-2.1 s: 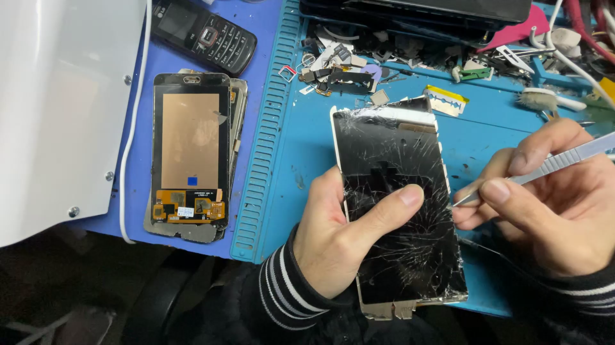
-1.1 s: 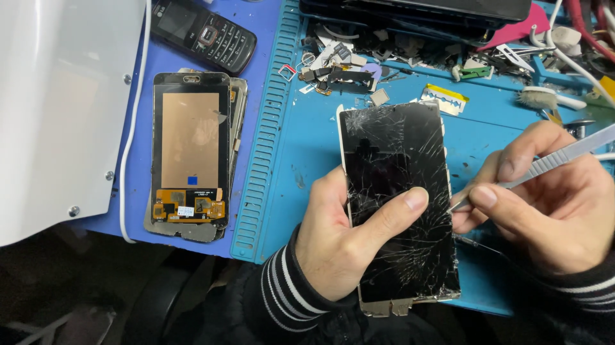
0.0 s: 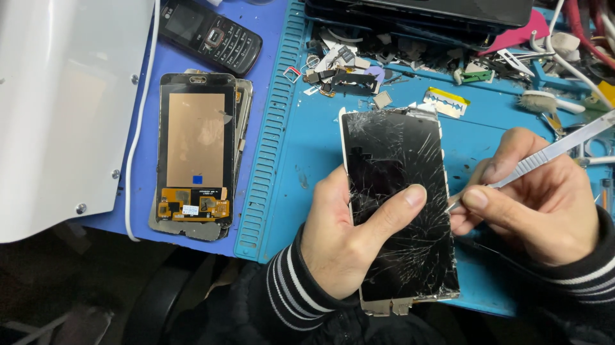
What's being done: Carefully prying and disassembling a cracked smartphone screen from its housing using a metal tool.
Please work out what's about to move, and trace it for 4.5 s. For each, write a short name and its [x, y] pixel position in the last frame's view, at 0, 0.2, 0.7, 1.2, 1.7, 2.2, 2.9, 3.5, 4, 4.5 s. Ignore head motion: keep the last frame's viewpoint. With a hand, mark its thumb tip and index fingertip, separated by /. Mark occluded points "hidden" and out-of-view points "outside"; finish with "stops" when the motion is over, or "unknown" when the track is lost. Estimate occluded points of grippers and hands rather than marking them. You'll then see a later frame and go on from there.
metal scalpel: [536, 160] [536, 160] [550, 164] [554, 195] [571, 188] [559, 199] [556, 254] [557, 257] [594, 247] [595, 171]
left hand: [416, 200]/[420, 174] [413, 196]/[417, 173] [415, 195]/[418, 172] [411, 192]/[412, 167] [413, 196]/[415, 171] [411, 192]/[413, 167] [411, 188]/[413, 166] [397, 194]/[388, 174] [399, 197]/[394, 177] [406, 202]/[401, 174]
right hand: [473, 200]/[493, 183] [474, 195]/[492, 181] [498, 183]/[519, 168] [493, 196]/[531, 172] [530, 177]/[546, 153] [500, 200]/[536, 183] [485, 224]/[472, 211] [477, 220]/[494, 237] [485, 220]/[519, 218] [517, 163]/[491, 156]

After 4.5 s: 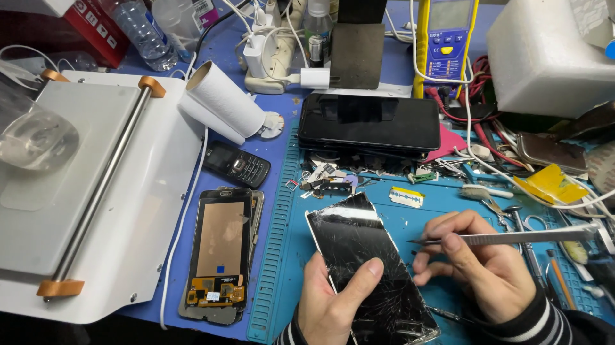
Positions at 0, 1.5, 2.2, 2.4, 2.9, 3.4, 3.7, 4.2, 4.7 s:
cracked smartphone screen: [370, 273] [362, 264] [362, 268] [361, 269] [360, 269] [359, 269] [358, 265] [364, 275] [372, 279]
metal scalpel: [504, 239] [467, 234] [467, 237] [466, 238] [465, 235] [467, 236] [466, 234] [463, 228] [481, 243]
right hand: [452, 237]/[437, 233] [453, 241]/[460, 220] [448, 246]/[460, 226] [446, 250]/[456, 229] [445, 251]/[451, 238] [443, 252]/[453, 241] [443, 252]/[449, 240] [440, 250]/[443, 235] [443, 262]/[459, 248]

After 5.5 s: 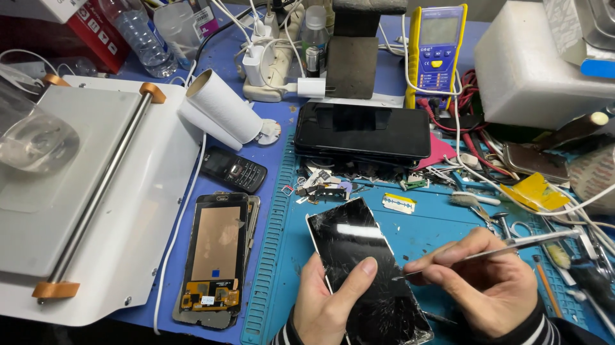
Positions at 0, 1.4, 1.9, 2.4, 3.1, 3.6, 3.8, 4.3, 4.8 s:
cracked smartphone screen: [365, 278] [371, 283] [372, 285] [372, 285] [371, 281] [361, 274] [360, 271] [330, 256] [340, 262]
metal scalpel: [488, 254] [491, 252] [493, 252] [496, 246] [488, 234] [474, 239] [475, 243] [466, 246] [429, 307]
left hand: [368, 268]/[368, 251] [371, 271]/[374, 256] [372, 272]/[377, 257] [372, 273]/[375, 258] [373, 269]/[372, 255] [369, 270]/[368, 247] [371, 268]/[367, 248] [329, 249]/[329, 224] [335, 248]/[338, 231]
right hand: [434, 277]/[449, 263] [440, 269]/[455, 258] [441, 271]/[455, 258] [444, 261]/[460, 250] [448, 249]/[463, 240] [451, 249]/[461, 236] [450, 256]/[462, 242] [414, 255]/[426, 245] [400, 276]/[401, 280]

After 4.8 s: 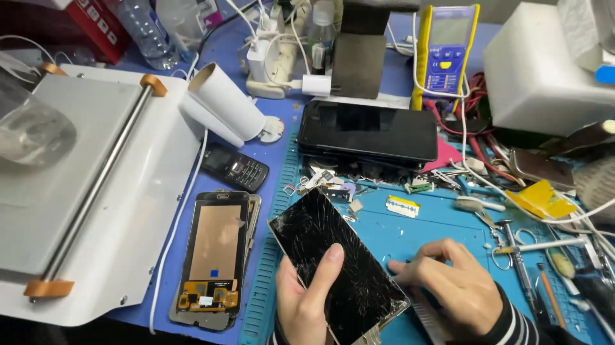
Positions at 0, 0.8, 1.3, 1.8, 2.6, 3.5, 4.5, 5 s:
cracked smartphone screen: [338, 268] [339, 272] [351, 279] [363, 286] [362, 285] [358, 277] stops
metal scalpel: [428, 316] [497, 305] [500, 295] [501, 269] [502, 244] [470, 248] stops
left hand: [334, 254]/[337, 236] [337, 260]/[338, 243] [350, 266]/[350, 247] [367, 279]/[368, 262] [370, 278]/[372, 262] [368, 276]/[366, 251] [371, 280]/[368, 258] [368, 279]/[367, 258]
right hand: [399, 283]/[400, 288] [420, 277]/[435, 268] [424, 279]/[447, 277] [437, 264]/[448, 266] [478, 239]/[453, 239] [453, 256]/[458, 237] [446, 261]/[452, 244] [447, 259]/[454, 243]

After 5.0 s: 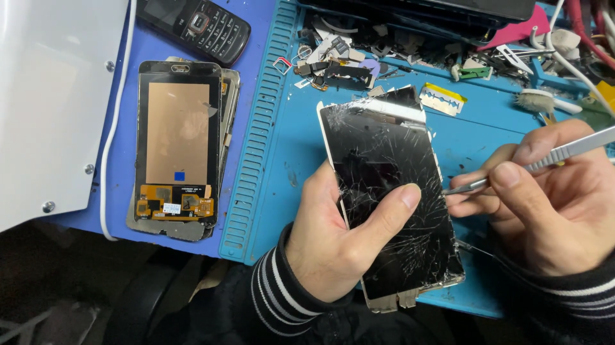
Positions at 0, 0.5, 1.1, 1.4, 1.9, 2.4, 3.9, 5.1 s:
cracked smartphone screen: [391, 198] [394, 203] [394, 207] [393, 204] [391, 204] [395, 206] [377, 197] [392, 203]
metal scalpel: [543, 161] [534, 156] [544, 168] [562, 150] [545, 172] [541, 162] [571, 177] [603, 140]
left hand: [408, 199]/[408, 168] [415, 205]/[416, 173] [407, 200]/[409, 165] [409, 200]/[414, 167] [407, 200]/[409, 168] [411, 202]/[416, 165] [383, 185]/[379, 164] [401, 200]/[396, 168]
right hand: [506, 170]/[525, 150] [494, 176]/[502, 157] [518, 178]/[533, 160] [540, 154]/[549, 135] [507, 179]/[532, 158] [506, 179]/[522, 159] [472, 188]/[472, 175] [515, 169]/[534, 144]

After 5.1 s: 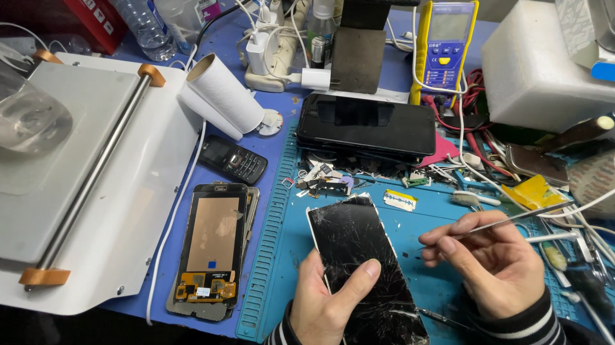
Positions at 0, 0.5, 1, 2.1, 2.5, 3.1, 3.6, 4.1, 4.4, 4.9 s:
metal scalpel: [495, 224] [489, 233] [487, 234] [471, 236] [471, 236] [464, 241] [470, 243] [471, 242] [474, 242] [472, 236]
left hand: [370, 272]/[366, 250] [372, 272]/[368, 247] [375, 268]/[375, 253] [373, 265]/[372, 244] [373, 266]/[371, 245] [375, 280]/[371, 256] [378, 282]/[378, 257] [379, 282]/[379, 253] [380, 276]/[377, 259] [376, 270]/[373, 247]
right hand: [451, 248]/[457, 229] [447, 245]/[455, 227] [451, 243]/[459, 237] [443, 238]/[452, 234] [442, 240]/[450, 237] [436, 246]/[436, 248] [438, 250]/[439, 249] [441, 248]/[442, 248] [441, 245]/[447, 243] [440, 239]/[450, 240]

